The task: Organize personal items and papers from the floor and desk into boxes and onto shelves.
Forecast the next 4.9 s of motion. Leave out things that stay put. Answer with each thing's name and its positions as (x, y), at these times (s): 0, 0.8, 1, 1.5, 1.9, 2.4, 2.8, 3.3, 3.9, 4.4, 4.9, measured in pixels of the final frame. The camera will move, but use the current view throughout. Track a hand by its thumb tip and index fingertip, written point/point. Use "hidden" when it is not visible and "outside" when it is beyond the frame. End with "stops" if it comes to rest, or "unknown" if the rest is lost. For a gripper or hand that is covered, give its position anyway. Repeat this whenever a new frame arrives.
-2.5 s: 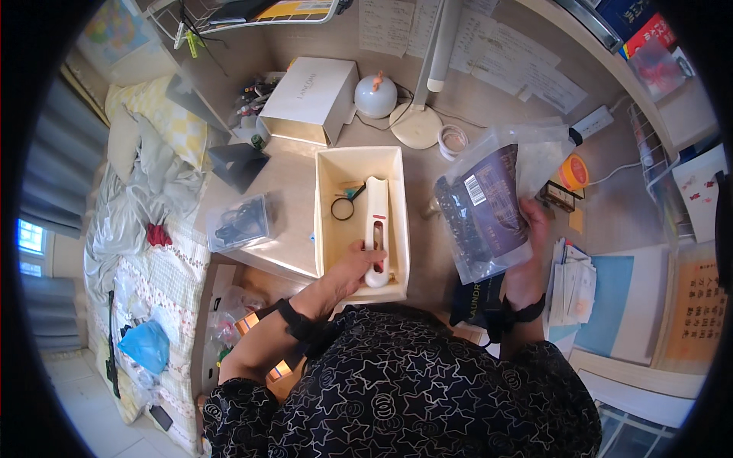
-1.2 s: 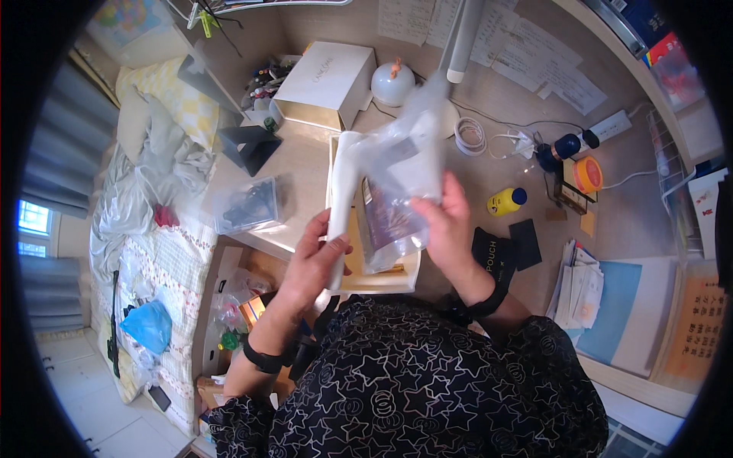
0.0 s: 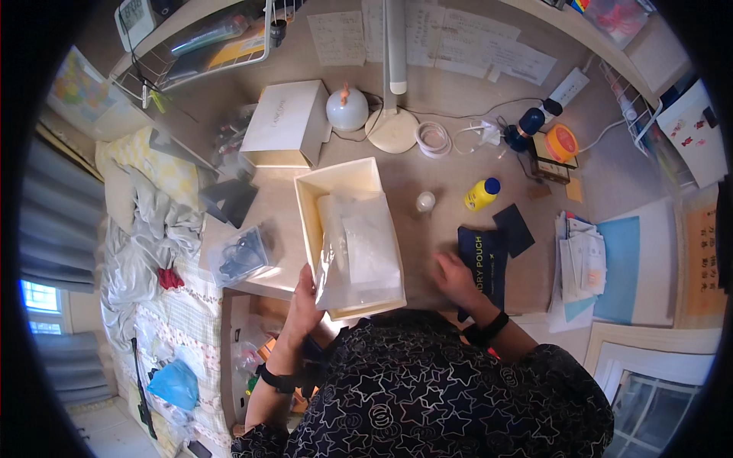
cream open storage box: (349, 238) (348, 241) (352, 240) (351, 236) (352, 231) (349, 215) (344, 195) (346, 190) (344, 209) (352, 231) (352, 231)
small clear bottle with white cap: (425, 203) (425, 203) (425, 203) (399, 200) (398, 205) (438, 225) (432, 213) stops
left hand: (331, 286)/(323, 264) (332, 282)/(322, 265) (332, 284)/(322, 266) (338, 287)/(314, 260) (340, 285)/(315, 258) (336, 282)/(321, 256) (334, 279)/(318, 254) (337, 288)/(324, 259) (295, 279)/(293, 259) (259, 303)/(254, 283) (270, 305)/(265, 288)
right hand: (436, 273)/(435, 257) (434, 219)/(434, 216) (432, 187)/(433, 185) (404, 208)/(407, 193) (402, 209)/(405, 198) (422, 225)/(426, 217) (420, 225)/(439, 201) (433, 237)/(438, 225) (631, 132)/(608, 80) unknown

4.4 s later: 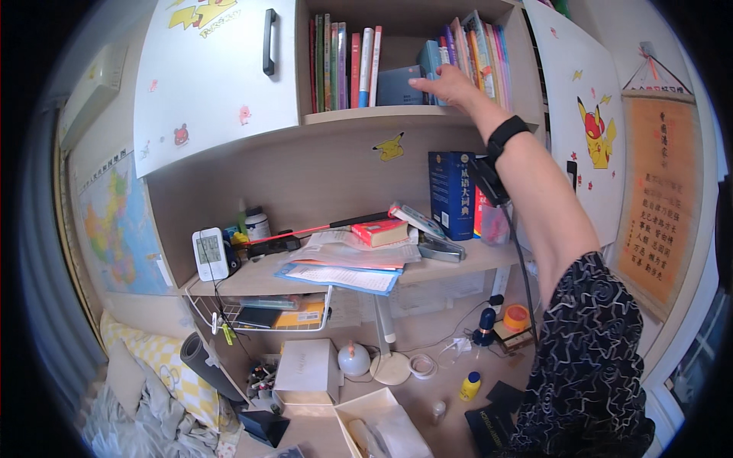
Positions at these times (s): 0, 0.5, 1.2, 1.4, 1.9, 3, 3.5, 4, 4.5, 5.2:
dark teal box: (401, 87) (432, 59) (500, 168) (494, 200) (500, 265) (519, 385) (530, 367) stops
translucent cup holding a tube: (494, 226) (494, 226) (494, 226) (494, 226) (494, 226) (494, 226) (494, 226) (498, 219) (524, 242) (500, 346)
left hand: outside outside outside outside/(317, 457) (329, 281)/(328, 271) (381, 224)/(369, 234) (373, 216)/(356, 213) (450, 192)/(439, 150) (456, 244)/(447, 214) (449, 265)/(451, 245)
right hand: (413, 83)/(433, 74) (431, 67)/(445, 67) (509, 179)/(506, 163) (504, 212)/(499, 191) (503, 286)/(508, 254) (516, 398)/(529, 383) (530, 372)/(535, 360) (494, 229)/(515, 196) (514, 263)/(520, 234) (486, 367)/(497, 352)

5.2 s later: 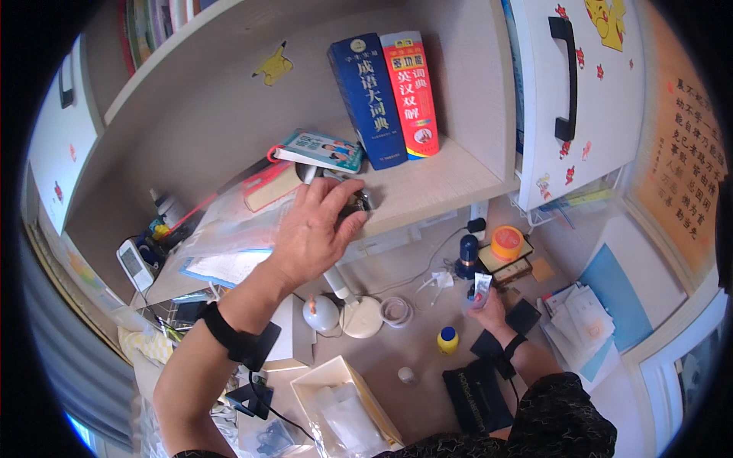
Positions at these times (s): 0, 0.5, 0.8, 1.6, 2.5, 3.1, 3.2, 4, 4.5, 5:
large red dictionary: (411, 95) (411, 95) (411, 95) (407, 95) (462, 93) hidden hidden hidden (164, 442) hidden
left hand: (359, 219)/(359, 187) (361, 224)/(357, 190) (338, 176)/(330, 155) (399, 123)/(363, 114) (425, 179)/(387, 112) unknown
right hand: (470, 309)/(484, 289) (473, 334)/(475, 320) (460, 268)/(447, 243) (400, 136)/(412, 105) (417, 194)/(481, 106) unknown

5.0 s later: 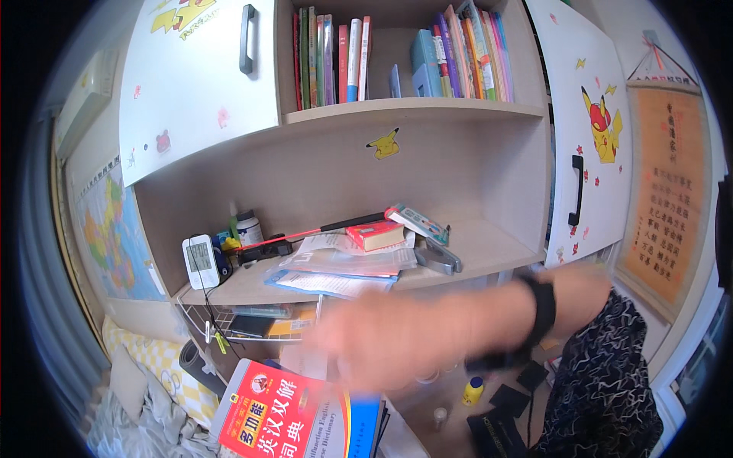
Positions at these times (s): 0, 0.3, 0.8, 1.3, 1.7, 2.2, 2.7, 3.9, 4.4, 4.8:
large blue dictionary: hidden hidden hidden hidden hidden hidden hidden (214, 297) (281, 194) (292, 250)
large red dictionary: hidden hidden hidden hidden hidden hidden hidden (421, 286) (521, 131) (457, 26)
right hand: (335, 389)/(304, 359) (382, 63)/(390, 62) (406, 84)/(408, 89) (397, 101)/(404, 100) (404, 90)/(405, 94) (346, 80)/(361, 66) (354, 92)/(360, 79) (417, 381)/(434, 265) (556, 181)/(541, 145) (446, 24)/(466, 11)

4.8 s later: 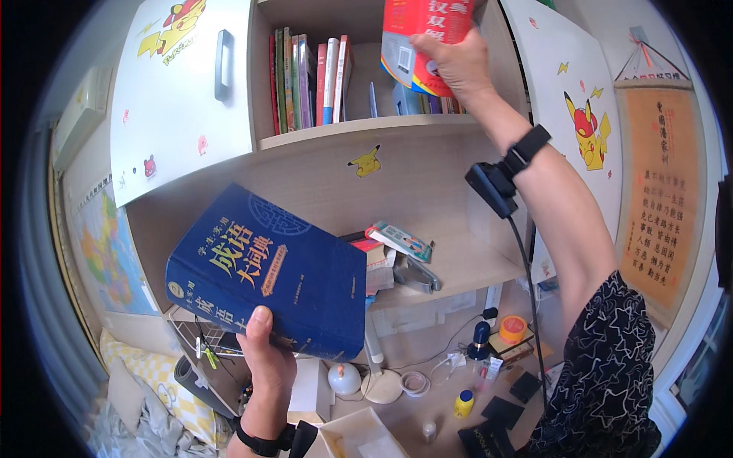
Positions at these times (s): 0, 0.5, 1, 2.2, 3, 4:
large blue dictionary: (269, 273) (263, 286) (271, 289) (265, 302) (263, 253) (453, 42)
large red dictionary: (429, 40) (387, 52) (378, 53) (363, 69) stops
left hand: (259, 309)/(260, 280) (254, 328)/(256, 299) (262, 330)/(265, 303) (261, 346)/(256, 311) (241, 320)/(255, 270) (369, 106)/(373, 92)
right hand: (414, 40)/(437, 23) (373, 61)/(405, 30) (360, 54)/(387, 22) (353, 86)/(366, 94) (364, 417)/(309, 320) (437, 48)/(469, 26)

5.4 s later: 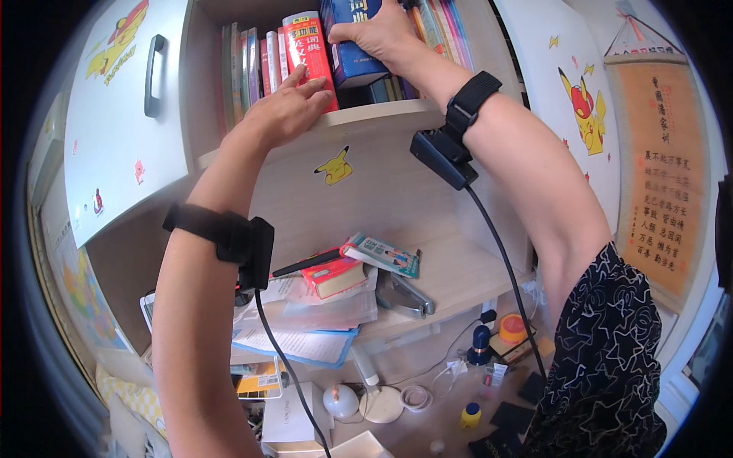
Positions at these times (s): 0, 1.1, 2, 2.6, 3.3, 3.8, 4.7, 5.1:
large blue dictionary: (357, 34) (355, 50) (364, 71) stops
small red pocket dictionary: (333, 276) (333, 276) (333, 276) (336, 273) (354, 302) (355, 304) (455, 250) (451, 256)
red rod with black handle: (275, 274) (275, 274) (275, 274) (275, 274) (275, 274) (275, 274) (282, 306) (278, 304)
left hand: (324, 102)/(326, 93) (335, 104)/(329, 93) (250, 296)/(242, 286) (332, 293)/(316, 274) (323, 294)/(319, 288) (328, 299)/(317, 296) (302, 320)/(273, 287) (292, 312)/(292, 297)
right hand: (338, 32)/(373, 12) (348, 96)/(370, 91) (401, 328)/(386, 306) (413, 298)/(401, 298) (370, 270)/(366, 268) (361, 288)/(362, 294) (471, 229)/(471, 233) (461, 240)/(469, 214)

